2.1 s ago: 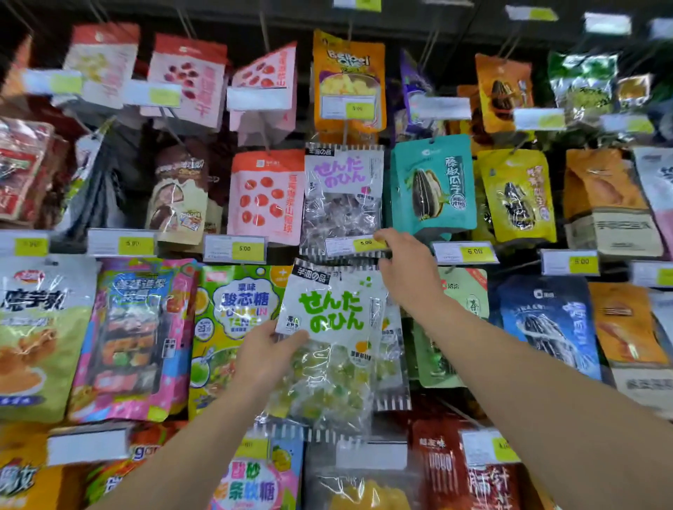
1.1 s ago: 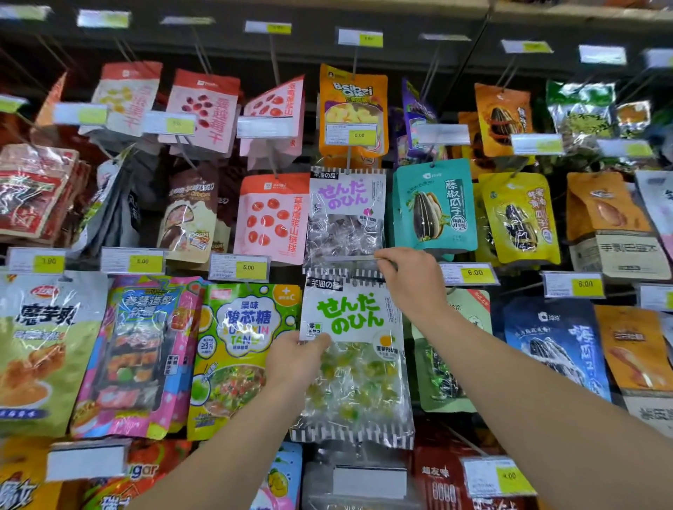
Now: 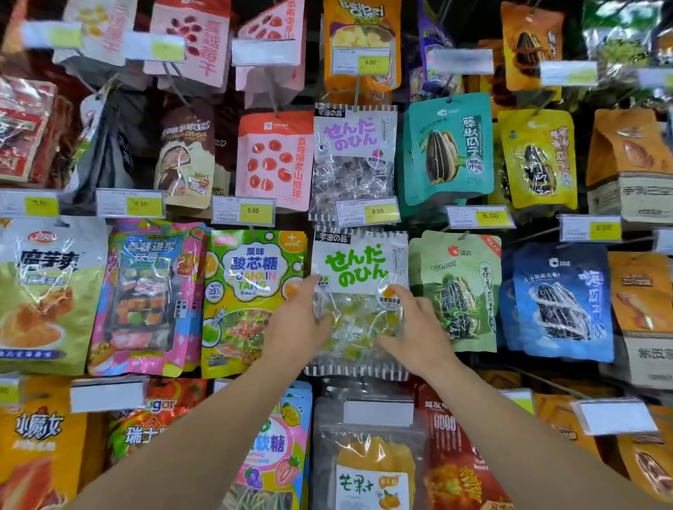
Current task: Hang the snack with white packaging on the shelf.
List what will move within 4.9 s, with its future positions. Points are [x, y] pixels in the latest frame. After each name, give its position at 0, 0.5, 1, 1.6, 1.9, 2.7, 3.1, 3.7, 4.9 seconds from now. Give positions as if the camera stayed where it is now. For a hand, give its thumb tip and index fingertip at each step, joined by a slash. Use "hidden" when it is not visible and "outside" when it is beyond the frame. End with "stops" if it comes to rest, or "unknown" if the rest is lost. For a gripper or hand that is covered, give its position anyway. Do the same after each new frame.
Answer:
white candy bag with green lettering: [359, 302] [363, 300] [367, 295] stops
left hand: [330, 310]/[315, 273] [325, 330]/[324, 280] [302, 356]/[303, 316] outside unknown
right hand: [377, 335]/[389, 283] [376, 338]/[387, 287] [349, 366]/[369, 311] outside unknown

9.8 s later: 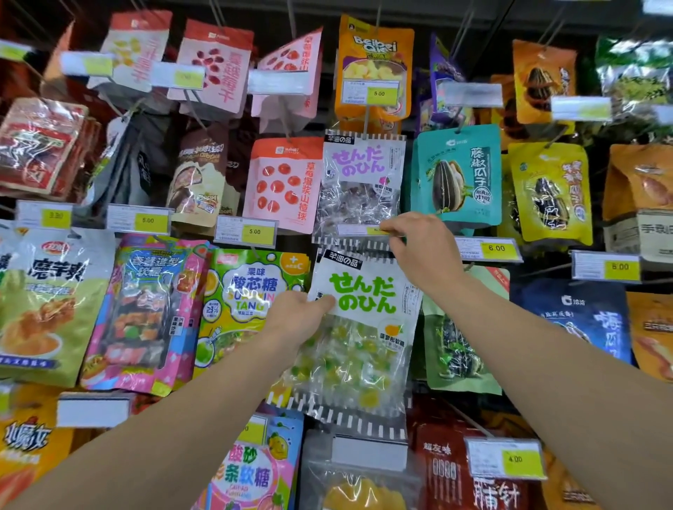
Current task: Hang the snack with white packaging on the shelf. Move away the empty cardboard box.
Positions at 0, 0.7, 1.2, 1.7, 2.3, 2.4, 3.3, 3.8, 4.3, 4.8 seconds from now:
white candy bag with green lettering: [355, 331] [357, 331] [361, 333] [361, 331] [339, 329] [333, 328] [241, 396] hidden hidden hidden
left hand: [332, 295]/[328, 308] [330, 293]/[324, 312] [328, 301]/[318, 323] [330, 356]/[330, 300] [319, 364]/[311, 323] [314, 365]/[307, 323] outside unknown
right hand: [395, 233]/[381, 224] [395, 248]/[390, 234] [378, 339]/[404, 301] [379, 342]/[401, 310] [369, 352]/[394, 308] [364, 356]/[390, 309] outside unknown

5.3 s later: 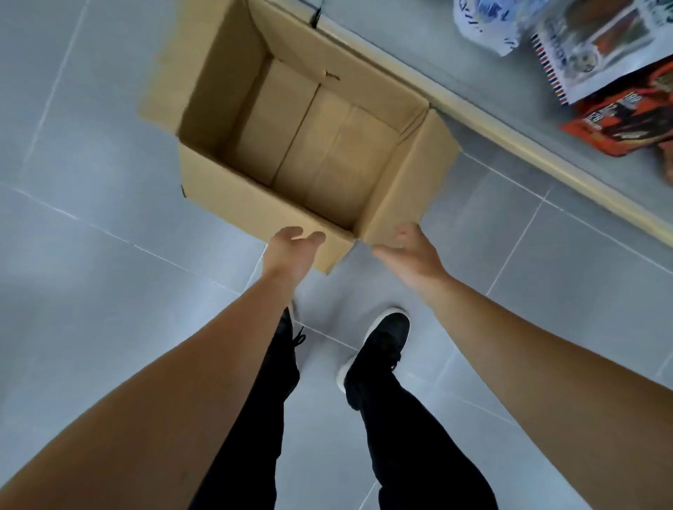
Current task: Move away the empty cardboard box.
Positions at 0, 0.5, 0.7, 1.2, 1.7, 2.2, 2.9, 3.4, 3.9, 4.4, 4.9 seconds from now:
open cardboard box: [305, 131] [305, 142] [303, 146] [332, 120] hidden hidden hidden outside outside outside outside
left hand: [324, 232]/[306, 229] [303, 201]/[292, 204] [298, 221]/[295, 222] [303, 268]/[292, 262] unknown
right hand: [374, 245]/[395, 230] [361, 217]/[369, 210] [365, 233]/[366, 222] [444, 305]/[447, 289] unknown

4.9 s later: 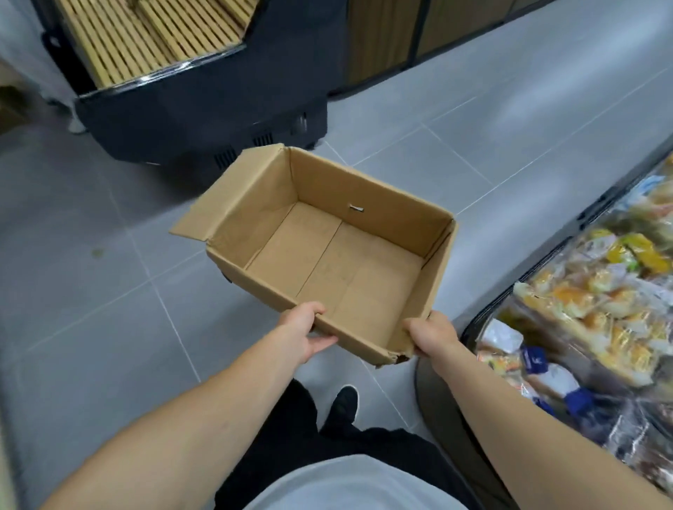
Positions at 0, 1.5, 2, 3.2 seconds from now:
open cardboard box: [331, 252] [571, 97] [541, 137] [462, 239]
left hand: [328, 312]/[319, 312] [526, 103]/[524, 102] [508, 114]/[511, 110] [439, 221]/[438, 220]
right hand: [408, 327]/[405, 325] [543, 137]/[549, 136] [481, 144]/[485, 152] [416, 236]/[414, 248]

